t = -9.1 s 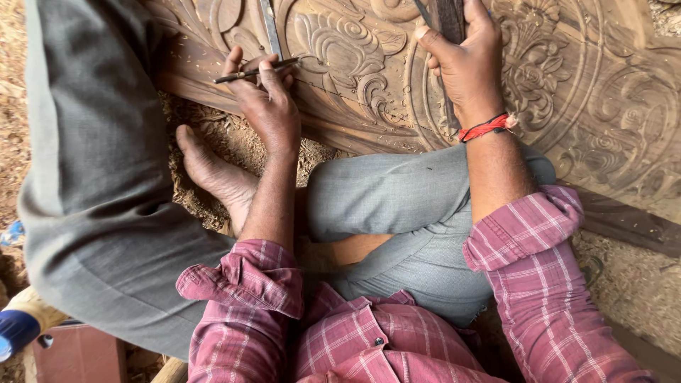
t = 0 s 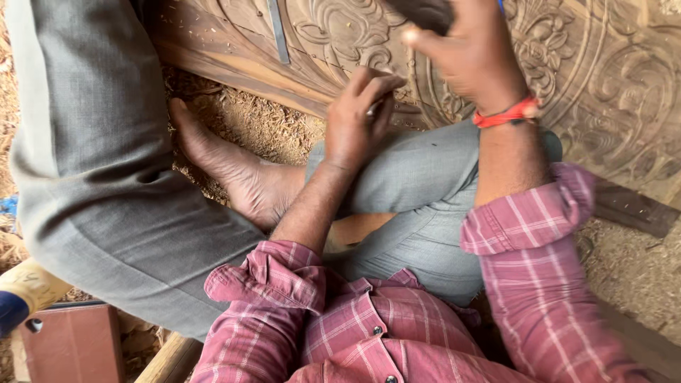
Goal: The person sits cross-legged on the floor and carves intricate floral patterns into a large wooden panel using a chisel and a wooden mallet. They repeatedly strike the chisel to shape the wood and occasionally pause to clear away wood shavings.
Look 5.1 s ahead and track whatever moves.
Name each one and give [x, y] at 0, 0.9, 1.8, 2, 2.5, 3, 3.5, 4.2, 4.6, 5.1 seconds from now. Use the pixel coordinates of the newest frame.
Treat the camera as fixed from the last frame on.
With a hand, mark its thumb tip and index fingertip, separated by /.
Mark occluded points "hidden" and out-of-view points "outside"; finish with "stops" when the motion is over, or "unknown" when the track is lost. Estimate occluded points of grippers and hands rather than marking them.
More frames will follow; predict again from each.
dark wooden mallet stick: [421, 14] [494, 40] [496, 48] [496, 46] [511, 25] outside outside stops
slim dark carving chisel: [378, 104] [287, 93] [305, 56] [290, 54] [248, 24] [229, 47] stops
flat steel chisel: [277, 27] [277, 27] [277, 27] [277, 27] [277, 27] [292, 15] [362, 18] [340, 57] [334, 60] [351, 71]
left hand: [381, 99]/[390, 84] [300, 88]/[280, 72] [320, 63]/[311, 48] [305, 58]/[289, 31] [264, 41]/[239, 24] [289, 56]/[281, 53] [336, 125]/[310, 111] [291, 169]/[285, 169] [291, 166]/[283, 167] [288, 163]/[278, 164]
right hand: [410, 30]/[413, 4] outside outside outside [486, 1]/outside [482, 8]/outside [336, 47]/[333, 35] [323, 38]/[313, 48] [312, 51]/[308, 51] [332, 69]/[327, 69]

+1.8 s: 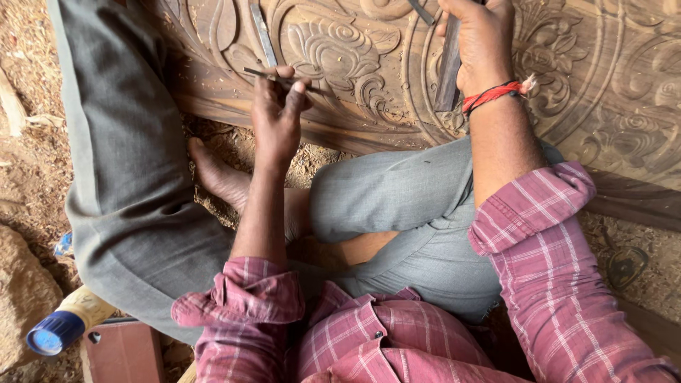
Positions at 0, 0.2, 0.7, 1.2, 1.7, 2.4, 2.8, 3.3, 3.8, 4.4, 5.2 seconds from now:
dark wooden mallet stick: [452, 53] [453, 51] [476, 27] outside outside stops
slim dark carving chisel: [284, 81] [271, 81] [236, 59] [220, 81] stops
flat steel chisel: [264, 37] [264, 37] [264, 37] [276, 46] [334, 39] [323, 75] [318, 79] [332, 86] [332, 90] [340, 55] [337, 47]
left hand: [297, 86]/[288, 74] [283, 83]/[267, 61] [250, 72]/[226, 60] [274, 82]/[267, 81] [309, 142]/[288, 131] [281, 185]/[278, 186] [282, 183]/[277, 184] [280, 180]/[273, 181] [299, 180]/[281, 188] [296, 178]/[295, 180] [285, 181]/[276, 187]
right hand: outside outside [454, 6]/outside [453, 13]/outside [307, 71]/[304, 60] [298, 63]/[289, 73] [289, 77]/[284, 77] [306, 91]/[300, 91] [312, 98]/[305, 93] [307, 74]/[305, 64] [304, 69]/[303, 63]

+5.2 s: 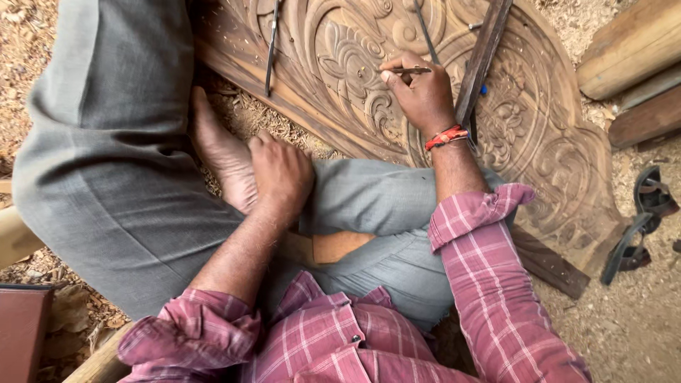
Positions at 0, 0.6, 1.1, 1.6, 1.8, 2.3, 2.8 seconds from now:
dark wooden mallet stick: [483, 55] [483, 55] [483, 55] [483, 55] [483, 55] [483, 55] [480, 82]
slim dark carving chisel: [272, 48] [272, 48] [271, 50] [284, 110] [282, 128] [365, 167] [285, 138]
flat steel chisel: [405, 71] [418, 59] [415, 64] [409, 91] stops
left hand: [302, 165]/[289, 169] [279, 75]/[272, 64] [282, 69]/[276, 67] [296, 120]/[296, 110] [298, 140]/[297, 131] [373, 182]/[372, 173] [301, 139]/[295, 133]
right hand: [384, 74]/[385, 69] [401, 77]/[408, 70] [401, 79]/[409, 83] [414, 72]/[419, 70] [452, 70]/[464, 67] [444, 132]/[468, 125] [464, 90]/[457, 102]

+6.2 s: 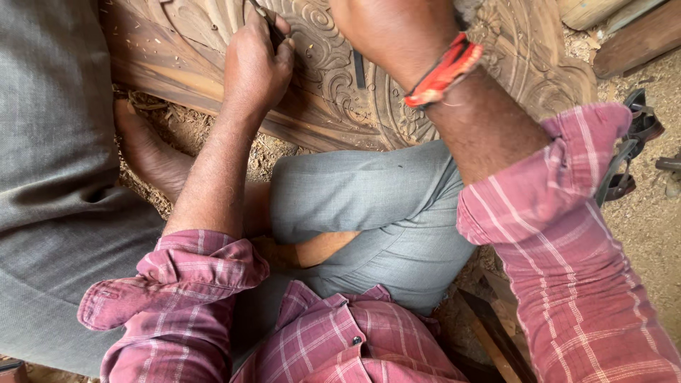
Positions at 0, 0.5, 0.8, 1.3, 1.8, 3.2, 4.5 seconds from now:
dark wooden mallet stick: hidden hidden hidden [371, 9] [441, 56] hidden hidden
slim dark carving chisel: [269, 23] [265, 18] [265, 20] [244, 13] [250, 68] [248, 65] [274, 53]
left hand: [285, 43]/[275, 28] [284, 41]/[276, 27] [284, 41]/[274, 28] [263, 15]/[255, 17] [270, 73]/[259, 64] [266, 66]/[254, 56] [284, 62]/[273, 47]

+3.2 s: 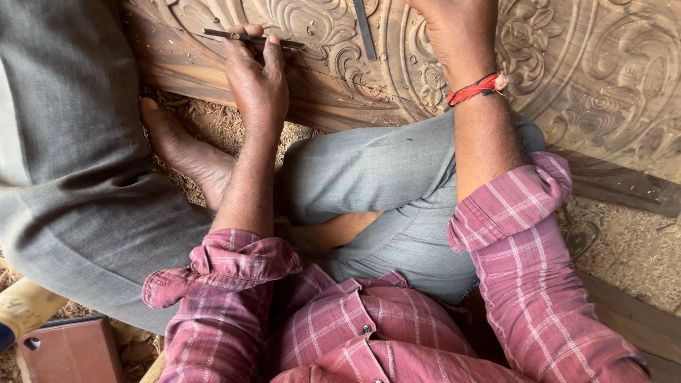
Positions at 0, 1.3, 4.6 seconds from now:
slim dark carving chisel: [253, 39] [275, 23] [277, 30]
left hand: [270, 38]/[257, 29] [287, 30]/[272, 16] [289, 23]/[276, 26]

